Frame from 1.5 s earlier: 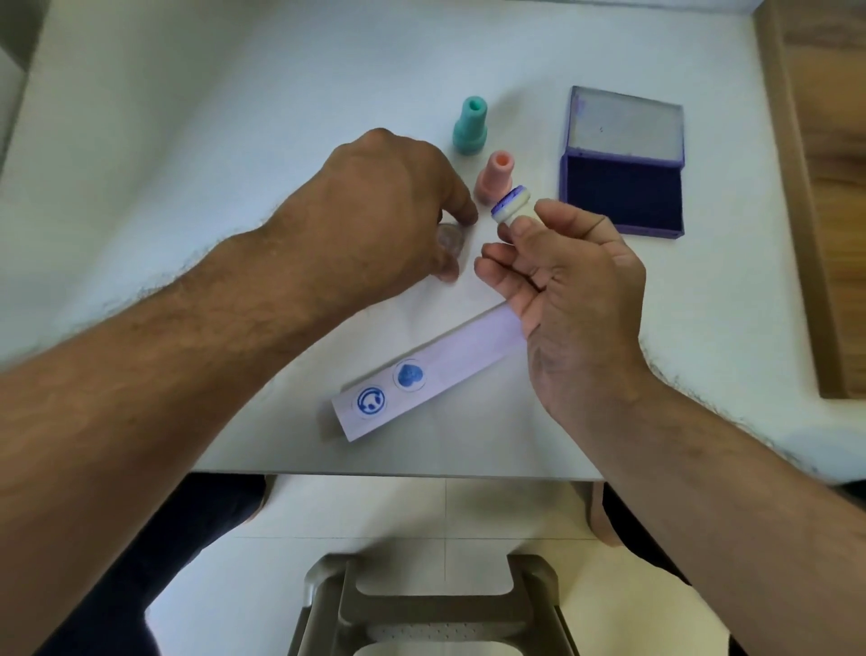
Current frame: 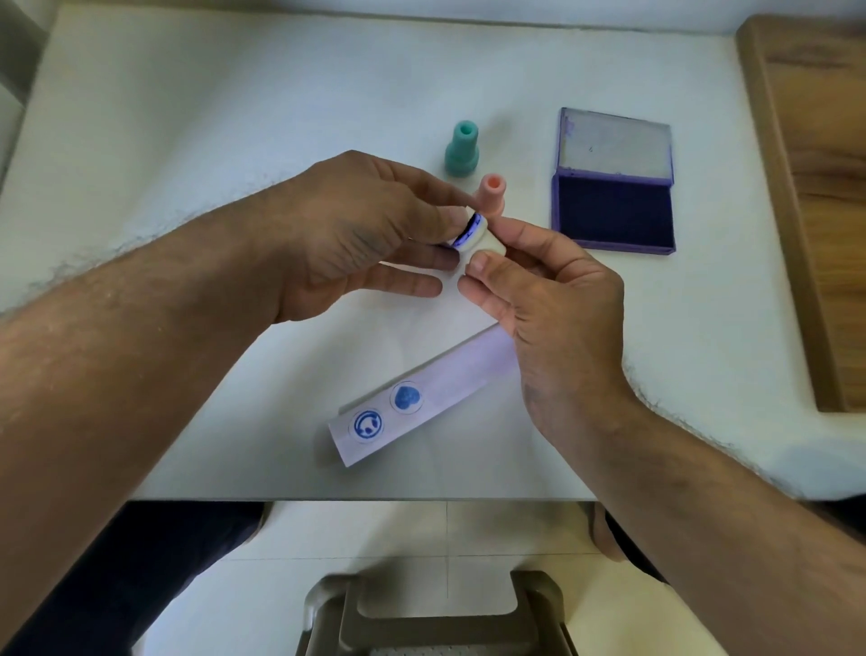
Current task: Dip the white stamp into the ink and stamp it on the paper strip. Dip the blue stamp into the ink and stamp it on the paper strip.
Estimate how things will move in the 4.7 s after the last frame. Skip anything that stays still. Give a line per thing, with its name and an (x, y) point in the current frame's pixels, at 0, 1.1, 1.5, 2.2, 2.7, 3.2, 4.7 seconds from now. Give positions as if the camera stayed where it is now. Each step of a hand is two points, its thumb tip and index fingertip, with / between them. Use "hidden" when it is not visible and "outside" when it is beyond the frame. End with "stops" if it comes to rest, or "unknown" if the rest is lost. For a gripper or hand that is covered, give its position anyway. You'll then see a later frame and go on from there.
white stamp: (478, 239) (472, 241) (479, 241) (434, 185) (440, 210) stops
teal blue stamp: (463, 149) (463, 149) (463, 149) (463, 149) (463, 149) (463, 149) (516, 102)
left hand: (471, 222)/(487, 219) (464, 228)/(469, 231) (469, 245)/(480, 228) (465, 189)/(437, 168) (466, 218)/(435, 193) (484, 122)/(411, 139) (508, 84)/(492, 78)
right hand: (476, 260)/(488, 223) (481, 258)/(490, 233) (497, 235)/(487, 236) (513, 232)/(506, 238) (513, 252)/(510, 230) (530, 235)/(529, 208) (527, 136)/(517, 102)

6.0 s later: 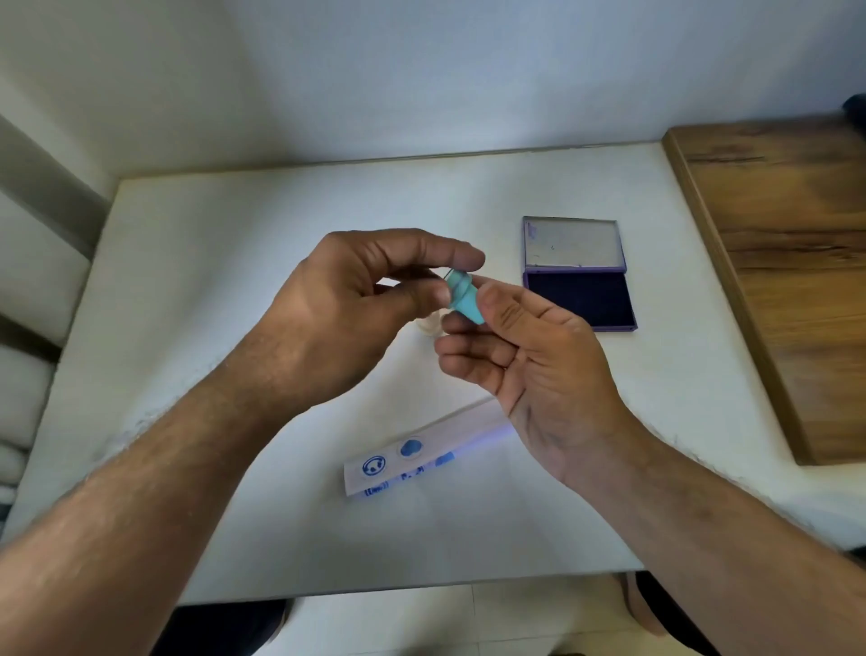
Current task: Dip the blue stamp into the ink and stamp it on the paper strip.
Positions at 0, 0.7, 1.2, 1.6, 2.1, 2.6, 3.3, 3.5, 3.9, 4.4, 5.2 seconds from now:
teal blue stamp: (464, 298) (468, 293) (483, 287) (464, 297) (457, 306) (502, 286) (568, 296) (566, 305) (565, 306) (564, 305) (545, 286)
teal stamp cap: (455, 283) (445, 279) (365, 308) (360, 338) stops
folded paper strip: (433, 444) (433, 444) (433, 444) (433, 444) (433, 444) (433, 444) (433, 444) (433, 444) (538, 405) (532, 401) (529, 393)
left hand: (446, 290)/(483, 259) (455, 305)/(458, 251) (384, 321)/(374, 294) (352, 339)/(375, 313) (365, 363)/(366, 315) (491, 378)/(471, 329) (533, 406)/(509, 354) (525, 396)/(510, 349) (537, 416)/(514, 359) (530, 410)/(527, 369) (507, 403)/(510, 403)
right hand: (486, 289)/(454, 288) (469, 316)/(456, 281) (482, 304)/(476, 277) (463, 320)/(453, 288) (454, 338)/(440, 297) (509, 288)/(514, 268) (557, 293)/(568, 273) (569, 293)/(568, 281) (572, 297)/(565, 282) (571, 293)/(568, 273) (549, 296)/(530, 280)

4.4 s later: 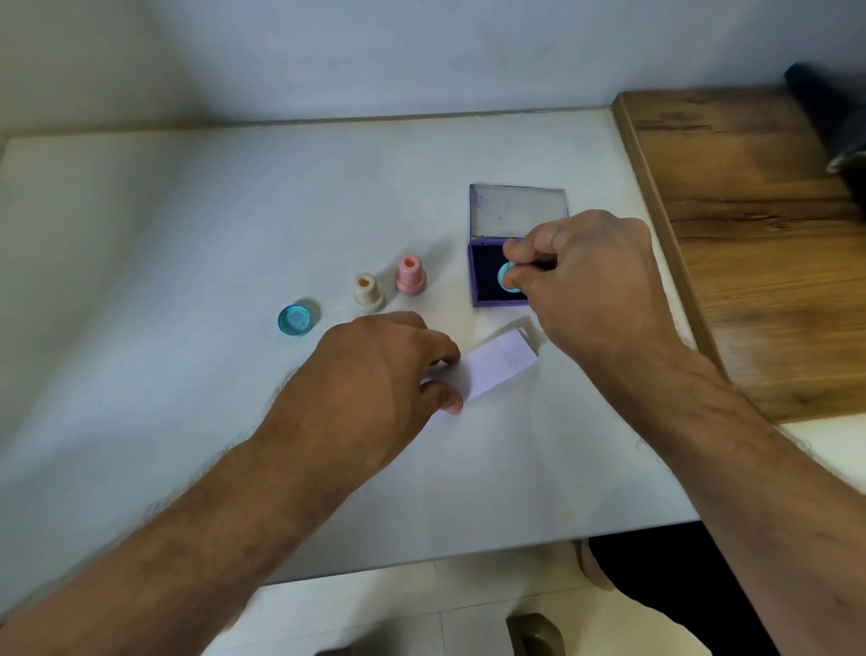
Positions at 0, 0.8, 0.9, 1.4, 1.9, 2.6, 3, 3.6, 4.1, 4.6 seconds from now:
teal blue stamp: (510, 276) (485, 254) (475, 276) (442, 297) (371, 395) (369, 400) (373, 394) (373, 399) (374, 400) (381, 331)
folded paper strip: (467, 375) (469, 367) (460, 368) (381, 395) (351, 409) (351, 413) (353, 412) (355, 414) (357, 409) (387, 398)
left hand: (471, 384)/(471, 342) (450, 378)/(453, 377) (453, 378)/(452, 374) (360, 431)/(356, 387) (352, 422)/(347, 380) (354, 423)/(346, 385) (353, 423)/(344, 389) stops
right hand: (515, 262)/(514, 242) (489, 265)/(470, 248) (484, 277)/(465, 260) (455, 297)/(442, 279) (361, 400)/(357, 368) (337, 420)/(352, 377) (348, 401)/(364, 362) (387, 389)/(400, 401) (365, 388)/(358, 364) (393, 324)/(381, 301)

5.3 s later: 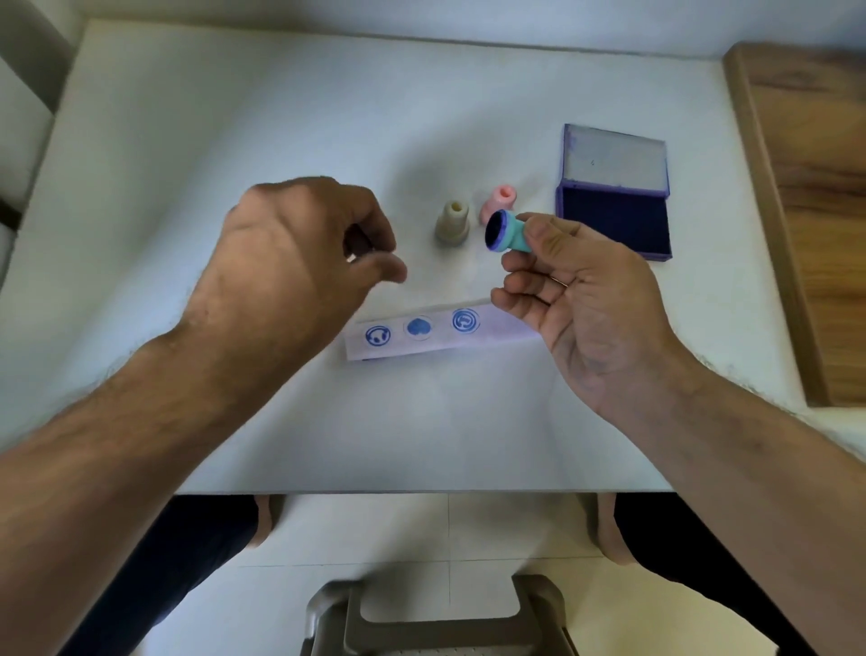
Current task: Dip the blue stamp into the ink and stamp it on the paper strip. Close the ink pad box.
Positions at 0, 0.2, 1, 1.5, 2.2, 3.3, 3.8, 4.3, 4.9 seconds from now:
teal blue stamp: (507, 233) (498, 226) (487, 244) (481, 256) (473, 264) (450, 256) (403, 232) (403, 239) (403, 239)
teal stamp cap: (376, 238) (376, 238) (403, 195) (462, 236) (455, 254) (428, 255) hidden hidden hidden
left hand: (405, 259)/(391, 245) (386, 251)/(380, 201) (432, 212)/(426, 189) (475, 261)/(452, 244) (457, 273)/(466, 236) (460, 266)/(470, 231) (421, 245)/(403, 221) (446, 218)/(396, 186) (498, 152)/(456, 127)
right hand: (526, 227)/(513, 228) (511, 229)/(507, 220) (492, 269)/(489, 237) (484, 281)/(480, 239) (476, 283)/(482, 247) (498, 241)/(485, 248) (508, 239)/(502, 242) (526, 210)/(525, 215) (603, 204)/(592, 187)

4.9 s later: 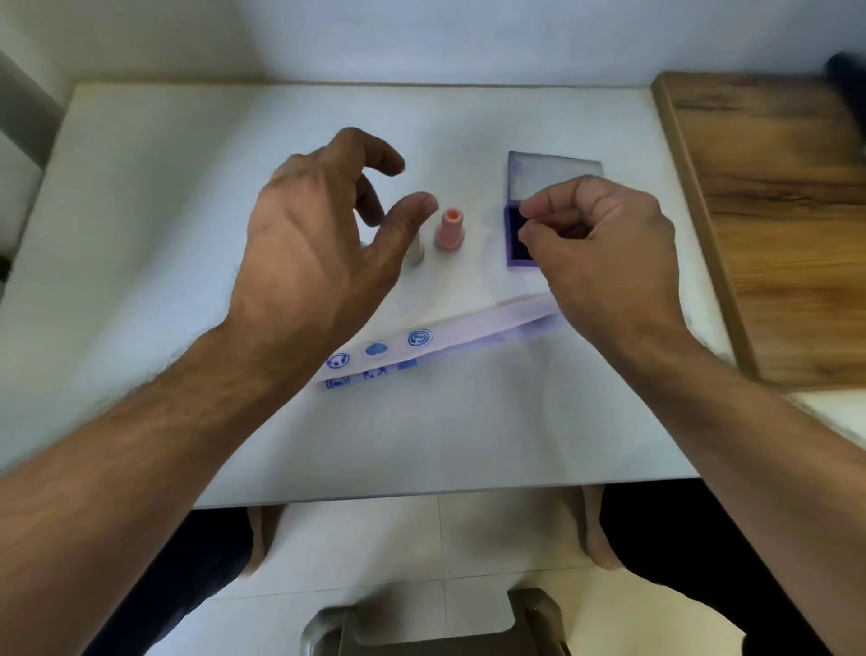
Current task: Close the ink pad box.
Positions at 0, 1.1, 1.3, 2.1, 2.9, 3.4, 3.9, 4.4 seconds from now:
purple ink pad box: (548, 196) (553, 209) (553, 208) (561, 200) (581, 229) (579, 225) (575, 228) (565, 231)
left hand: (428, 183)/(394, 163) (524, 181)/(520, 148) (521, 184)/(513, 153) (546, 148)/(552, 142) (551, 260)/(571, 206) (559, 255)/(568, 193) (531, 250)/(555, 196) (560, 107)/(527, 62)
right hand: (535, 222)/(525, 207) (533, 264)/(599, 186) (532, 260)/(601, 188) (544, 265)/(632, 163) (577, 247)/(592, 208) (572, 236)/(598, 196) (568, 245)/(596, 214) (586, 162)/(628, 130)

